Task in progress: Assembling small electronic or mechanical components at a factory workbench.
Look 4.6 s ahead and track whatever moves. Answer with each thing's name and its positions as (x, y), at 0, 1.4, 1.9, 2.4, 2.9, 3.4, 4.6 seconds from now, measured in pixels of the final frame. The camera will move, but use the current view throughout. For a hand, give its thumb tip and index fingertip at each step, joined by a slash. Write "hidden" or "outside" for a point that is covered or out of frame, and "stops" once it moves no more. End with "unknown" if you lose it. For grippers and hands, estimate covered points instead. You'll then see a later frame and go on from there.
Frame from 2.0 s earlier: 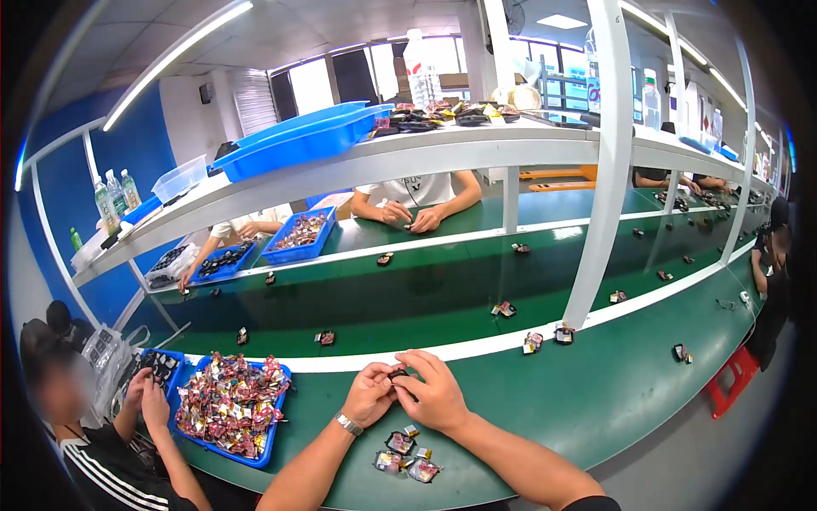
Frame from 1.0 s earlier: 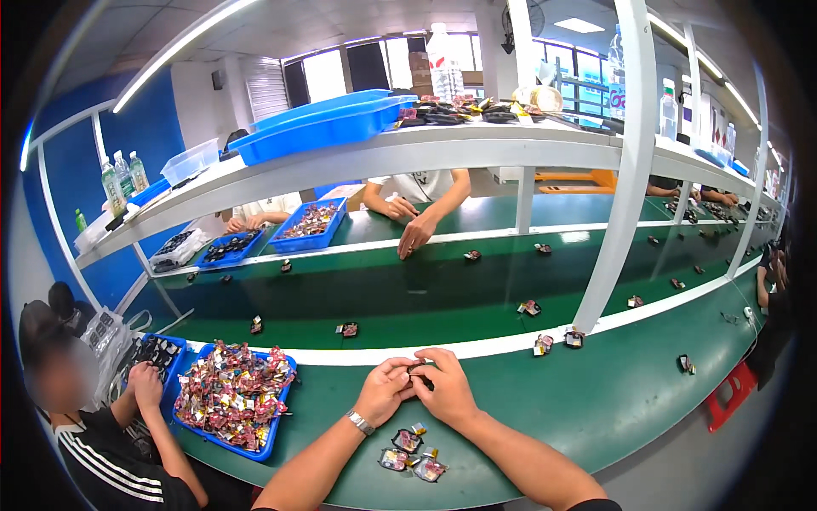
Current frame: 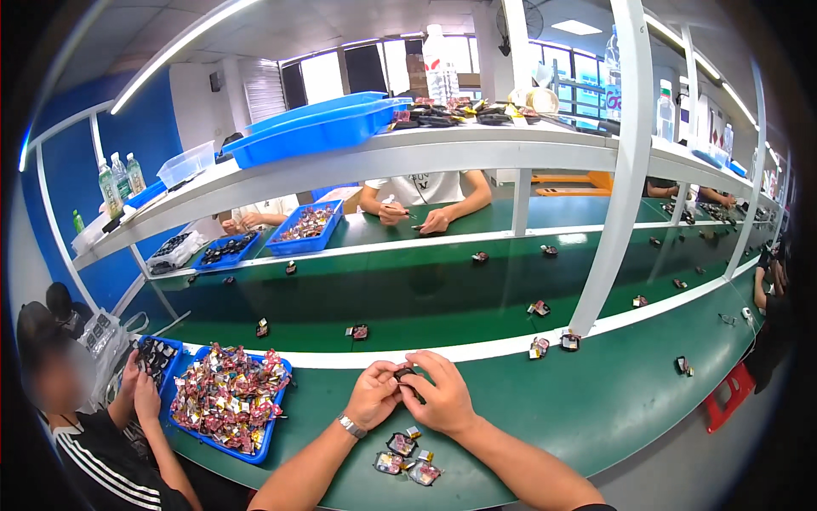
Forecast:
left hand: (394, 380)/(393, 367) (406, 378)/(411, 366) (404, 379)/(408, 367) (405, 379)/(410, 369) (406, 380)/(409, 371) (403, 380)/(404, 370) (398, 379)/(397, 366)

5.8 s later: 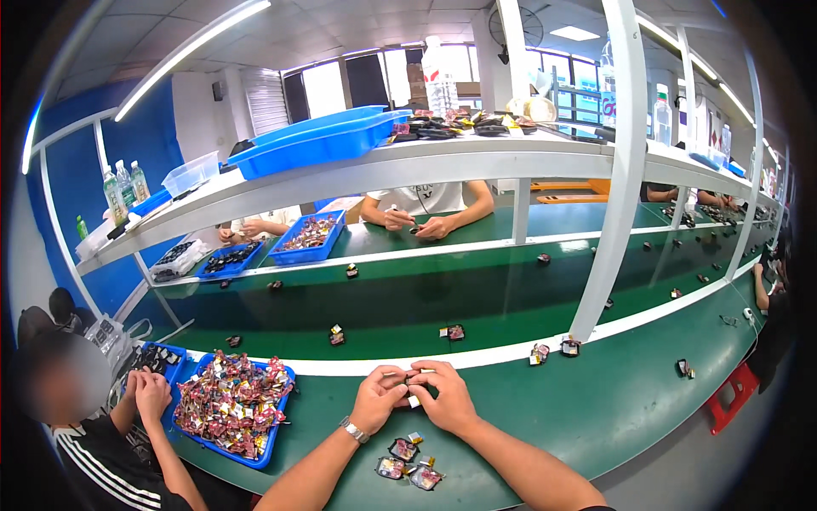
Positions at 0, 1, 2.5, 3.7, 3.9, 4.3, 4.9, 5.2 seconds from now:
black shell with red circuit board and battery: (412, 383) (412, 382) (397, 385) (401, 386) (408, 386) (431, 341) (451, 337) (451, 337)
black shell with red circuit board and battery: (454, 332) (454, 332) (454, 332) (454, 332) (454, 332) (454, 332) (503, 327) (362, 393)
left hand: (403, 387)/(403, 376) (400, 387)/(403, 373) (406, 385)/(412, 372) (403, 382)/(404, 372) (404, 381)/(405, 374) (401, 378)/(402, 365) (407, 379)/(411, 371) (406, 375)/(422, 376)
right hand: (414, 389)/(416, 383) (413, 392)/(412, 383) (418, 388)/(417, 381) (413, 385)/(415, 378) (415, 384)/(418, 375) (446, 334)/(450, 328) (520, 329)/(528, 313) (435, 392)/(424, 364)

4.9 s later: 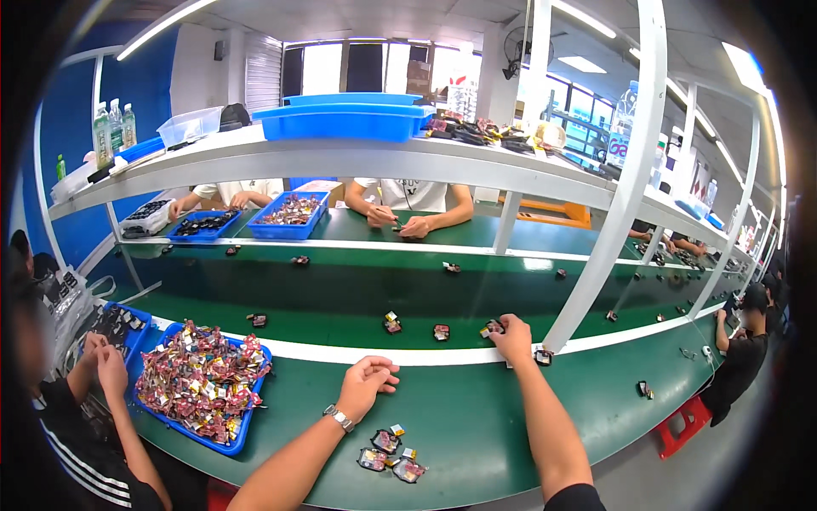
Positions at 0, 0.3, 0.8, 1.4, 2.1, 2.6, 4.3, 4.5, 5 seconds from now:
black shell with red circuit board and battery: (494, 328) (403, 385) (400, 397) (424, 397) (442, 391) (449, 388) (435, 380) (431, 382) (429, 384)
right hand: (493, 334)/(502, 320) (416, 386)/(407, 357) (403, 390)/(400, 379) (402, 395)/(399, 388) (399, 392)/(399, 388) (398, 389)/(397, 382) stops

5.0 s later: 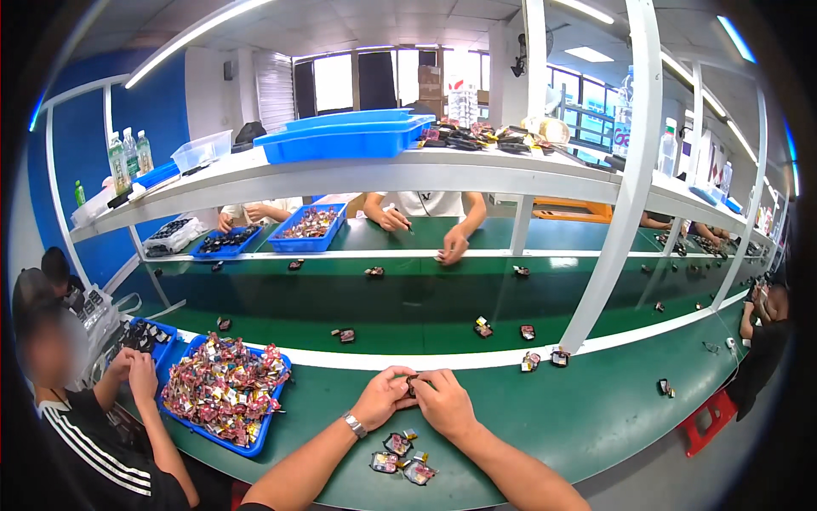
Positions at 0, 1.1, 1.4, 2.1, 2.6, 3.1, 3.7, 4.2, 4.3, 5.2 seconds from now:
black shell with red circuit board and battery: (412, 386) (422, 341) (536, 334) stops
black shell with red circuit board and battery: (484, 328) (484, 328) (496, 327) (356, 394) (387, 390) (395, 389) (406, 388) (416, 393) (417, 394) (429, 387)
left hand: (406, 384)/(413, 374) (397, 376)/(397, 358) (404, 377)/(407, 366) stops
right hand: (419, 392)/(415, 384) (433, 343)/(440, 330) (498, 337)/(513, 319) (416, 389)/(412, 370) (415, 384)/(411, 374) (418, 386)/(412, 381) (417, 390)/(416, 386) (415, 392)/(414, 390) (415, 392)/(413, 390) (411, 392)/(408, 384)

